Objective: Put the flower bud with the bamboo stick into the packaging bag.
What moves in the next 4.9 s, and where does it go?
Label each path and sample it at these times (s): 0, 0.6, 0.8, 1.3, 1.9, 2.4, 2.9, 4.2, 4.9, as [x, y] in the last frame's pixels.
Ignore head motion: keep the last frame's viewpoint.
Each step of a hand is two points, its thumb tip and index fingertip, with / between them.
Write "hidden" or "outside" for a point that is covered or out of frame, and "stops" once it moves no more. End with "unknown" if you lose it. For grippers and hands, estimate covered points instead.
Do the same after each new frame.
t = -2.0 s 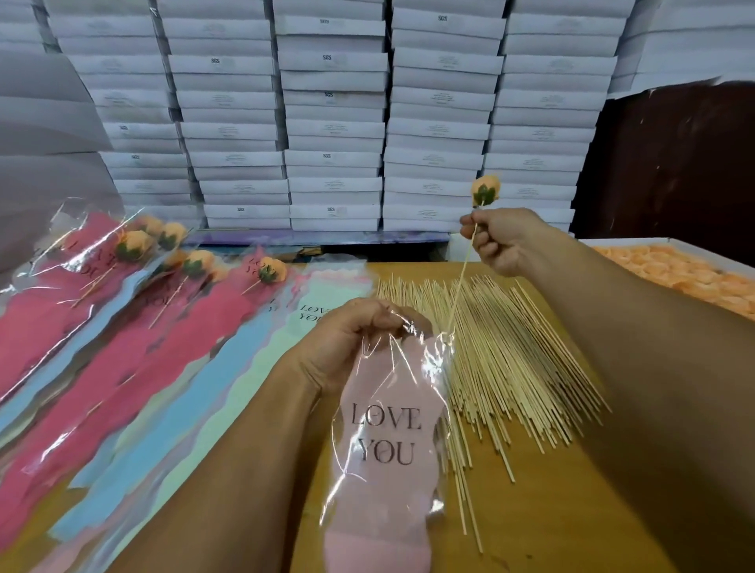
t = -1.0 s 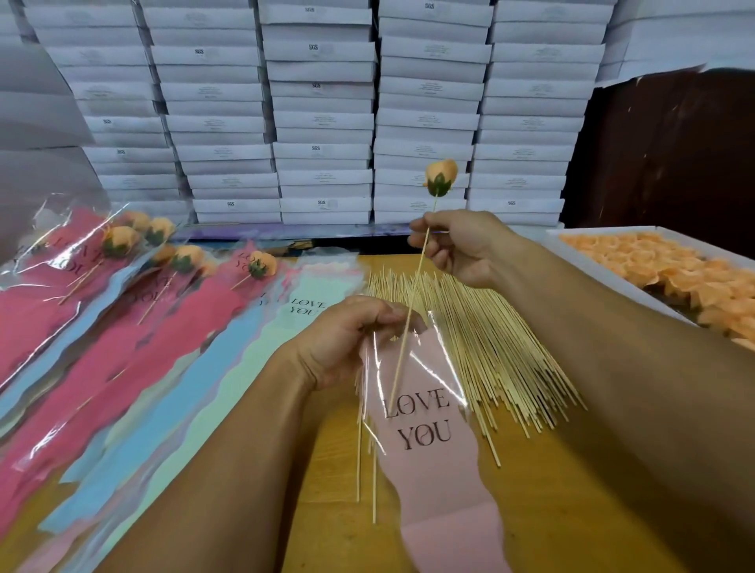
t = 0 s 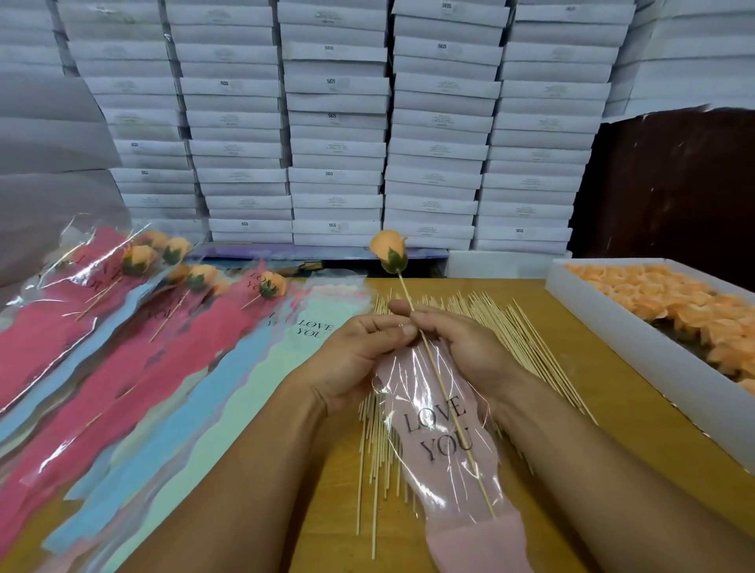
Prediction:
orange flower bud on bamboo stick: [389, 250] [443, 285] [445, 299] [431, 318] [419, 378] [382, 321] [438, 265] [91, 206] [108, 240]
light pink LOVE YOU packaging bag: [460, 490] [426, 525] [435, 520] [435, 499] [363, 501] [425, 458] [404, 421] outside [65, 318]
left hand: [419, 334]/[429, 334] [444, 378]/[455, 379] [438, 365]/[441, 367] [427, 331]/[415, 335] [423, 327]/[415, 323] [364, 273]/[359, 286] [403, 287]/[372, 306] [13, 276]/[13, 225] [100, 330]/[73, 318]
right hand: [410, 317]/[389, 307] [447, 283]/[435, 273] [443, 293]/[440, 290] [435, 296]/[421, 308] [425, 293]/[418, 349] [393, 385]/[402, 407] [413, 334]/[409, 345] [412, 335]/[393, 358] [408, 347]/[392, 368]

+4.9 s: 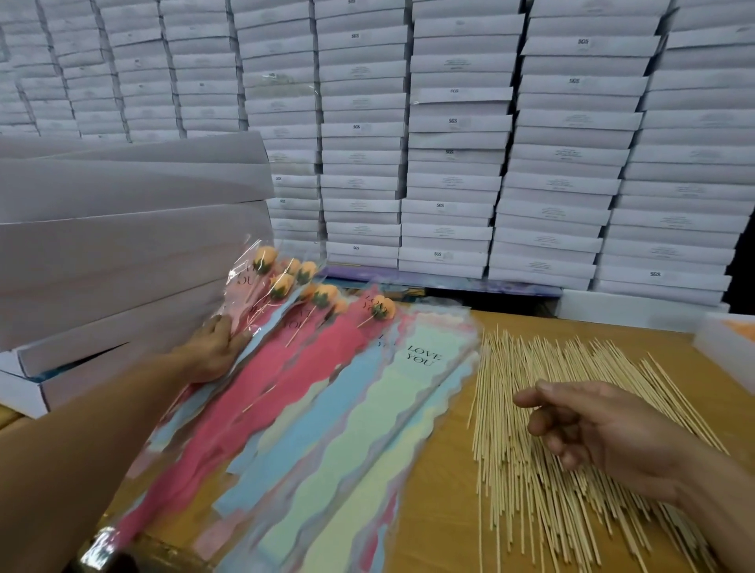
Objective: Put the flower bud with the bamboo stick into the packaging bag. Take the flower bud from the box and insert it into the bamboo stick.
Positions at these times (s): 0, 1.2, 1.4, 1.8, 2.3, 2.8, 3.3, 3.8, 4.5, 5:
light pink LOVE YOU packaging bag: [230, 319] [264, 335] stops
orange flower bud: hidden hidden hidden hidden hidden hidden [687, 369] [558, 351] [543, 348] [530, 337]
left hand: [250, 331]/[230, 319] [564, 350]/[546, 348] [576, 362]/[561, 356] [568, 363]/[556, 364] [565, 365]/[555, 369] [566, 364]/[557, 368] [611, 392]/[602, 346] [572, 357]/[563, 362] [557, 350]/[546, 366] [547, 338]/[534, 324]
right hand: [537, 392]/[515, 411] [588, 366]/[585, 348] [617, 348]/[623, 332] outside outside outside [660, 374]/[689, 387] [596, 374]/[600, 392] [586, 381]/[590, 386] [614, 384]/[603, 379]

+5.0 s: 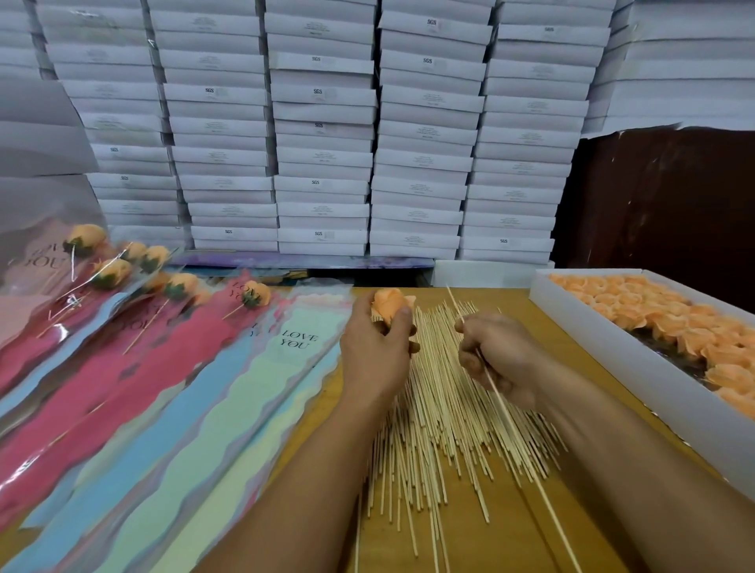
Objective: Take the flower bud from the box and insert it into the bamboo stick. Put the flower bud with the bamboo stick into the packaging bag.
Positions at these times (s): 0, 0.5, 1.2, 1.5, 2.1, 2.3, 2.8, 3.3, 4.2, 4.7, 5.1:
pale green LOVE YOU packaging bag: [224, 425] [224, 425] [224, 425] [224, 425] [224, 425] [224, 425] [224, 425] [259, 421] [301, 472] [469, 468] [461, 460]
orange flower bud: [389, 306] [374, 304] [380, 293] [382, 292] [379, 293] [380, 295] [380, 308] [430, 286] [438, 292] [460, 273] [457, 278]
bamboo stick: [510, 419] [474, 436] [482, 451] [487, 452] [488, 452] [488, 455] [489, 448] [515, 436] [506, 444] [504, 441] [502, 435]
left hand: [404, 305]/[393, 293] [366, 294]/[387, 303] [372, 283]/[385, 289] [373, 283]/[385, 290] [380, 284]/[384, 291] [375, 283]/[384, 291] [376, 294]/[380, 297] [319, 343]/[296, 336] [374, 334]/[353, 346] [405, 302]/[357, 306] [406, 319]/[364, 291]
right hand: [462, 339]/[453, 337] [424, 356]/[383, 349] [415, 353]/[381, 298] [414, 355]/[382, 300] [417, 352]/[390, 298] [412, 343]/[389, 302] [416, 345]/[389, 336] [452, 330]/[432, 338] [431, 325]/[431, 338] [427, 352]/[430, 352] [431, 331]/[438, 346]

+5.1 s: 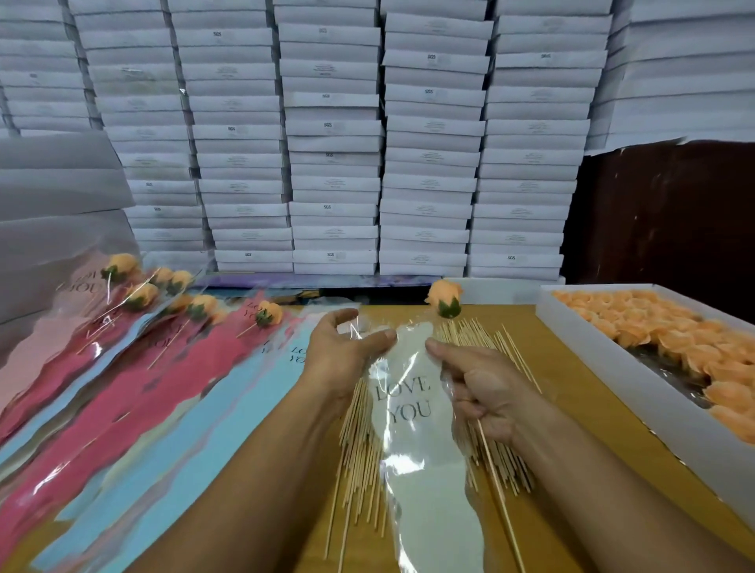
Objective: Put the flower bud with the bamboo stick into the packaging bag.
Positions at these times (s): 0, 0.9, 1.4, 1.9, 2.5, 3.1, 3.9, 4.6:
pale green LOVE YOU packaging bag: [427, 467] [399, 495] [410, 507] [423, 511] [428, 527] [321, 538] [378, 546] [370, 559]
orange flower bud: [445, 298] [430, 308] [438, 299] [442, 307] [468, 290] [535, 248] [465, 272] [428, 307]
bamboo stick: [487, 449] [505, 453] [506, 460] [506, 463] [506, 439] [448, 320] [409, 401] [394, 458]
left hand: [397, 337]/[362, 311] [384, 356]/[389, 362] [393, 358]/[409, 339] [397, 365]/[405, 351] [379, 369]/[389, 369] [381, 383]/[387, 378] [396, 380]/[398, 374] [410, 389]/[413, 386]
right hand: [420, 348]/[428, 362] [433, 340]/[427, 366] [423, 365]/[431, 372] [425, 367]/[430, 376] [468, 332]/[460, 336] [504, 281]/[488, 272] [441, 308]/[427, 318] [434, 303]/[411, 318]

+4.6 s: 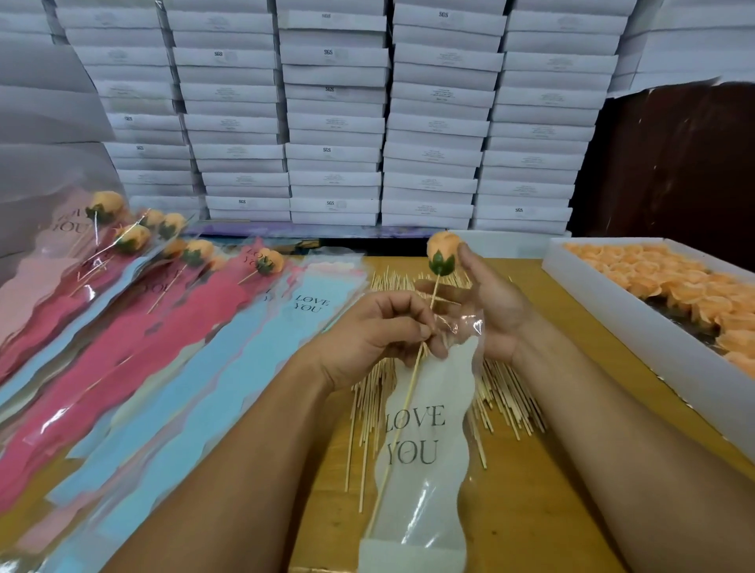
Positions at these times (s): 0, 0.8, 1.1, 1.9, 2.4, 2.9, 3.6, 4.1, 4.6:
pale green LOVE YOU packaging bag: [418, 490] [463, 488] [472, 483] [494, 452] [470, 432] [434, 408] [26, 269] outside [18, 253]
orange flower bud: [444, 253] [441, 299] [438, 308] [394, 312] [393, 279] [471, 239] [126, 113] [75, 172] [84, 193]
bamboo stick: [406, 402] [445, 415] [453, 418] [425, 374] [401, 330] [450, 281] [111, 165] [52, 208] hidden
left hand: [429, 333]/[432, 330] [419, 310]/[422, 312] [417, 305]/[419, 309] [371, 268]/[377, 270] [378, 230]/[372, 217] [422, 401]/[415, 415] [52, 258]/[38, 308] outside [51, 274]/[22, 266]
right hand: [451, 247]/[424, 264] [447, 265]/[419, 281] [440, 259]/[417, 296] [410, 335]/[408, 348] [405, 357]/[396, 354] [434, 288]/[425, 282] [421, 295]/[403, 316] [418, 303]/[404, 321] [445, 291]/[433, 299]

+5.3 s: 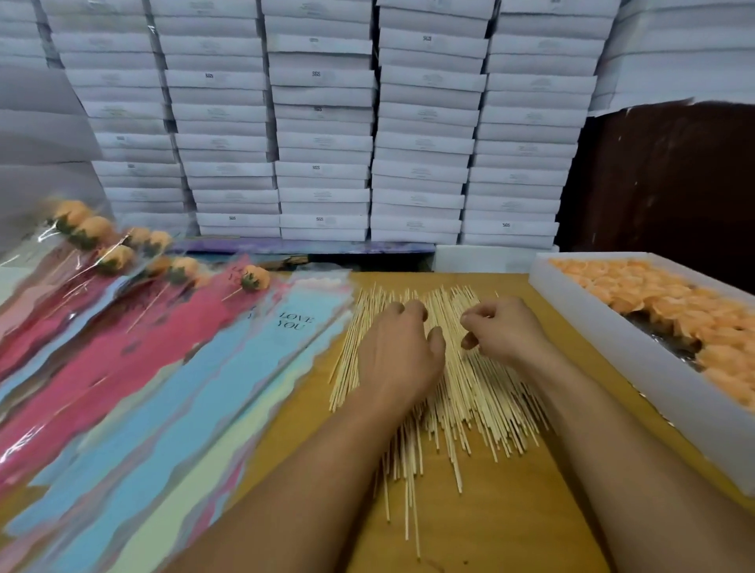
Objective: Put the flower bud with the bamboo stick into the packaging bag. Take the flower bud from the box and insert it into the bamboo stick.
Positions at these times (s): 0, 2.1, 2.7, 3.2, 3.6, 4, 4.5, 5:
orange flower bud: hidden hidden [440, 329] [409, 305] [408, 305] [374, 288] [339, 262] [335, 252]
bamboo stick: hidden hidden hidden hidden [463, 368] [479, 394] [460, 407] [449, 402]

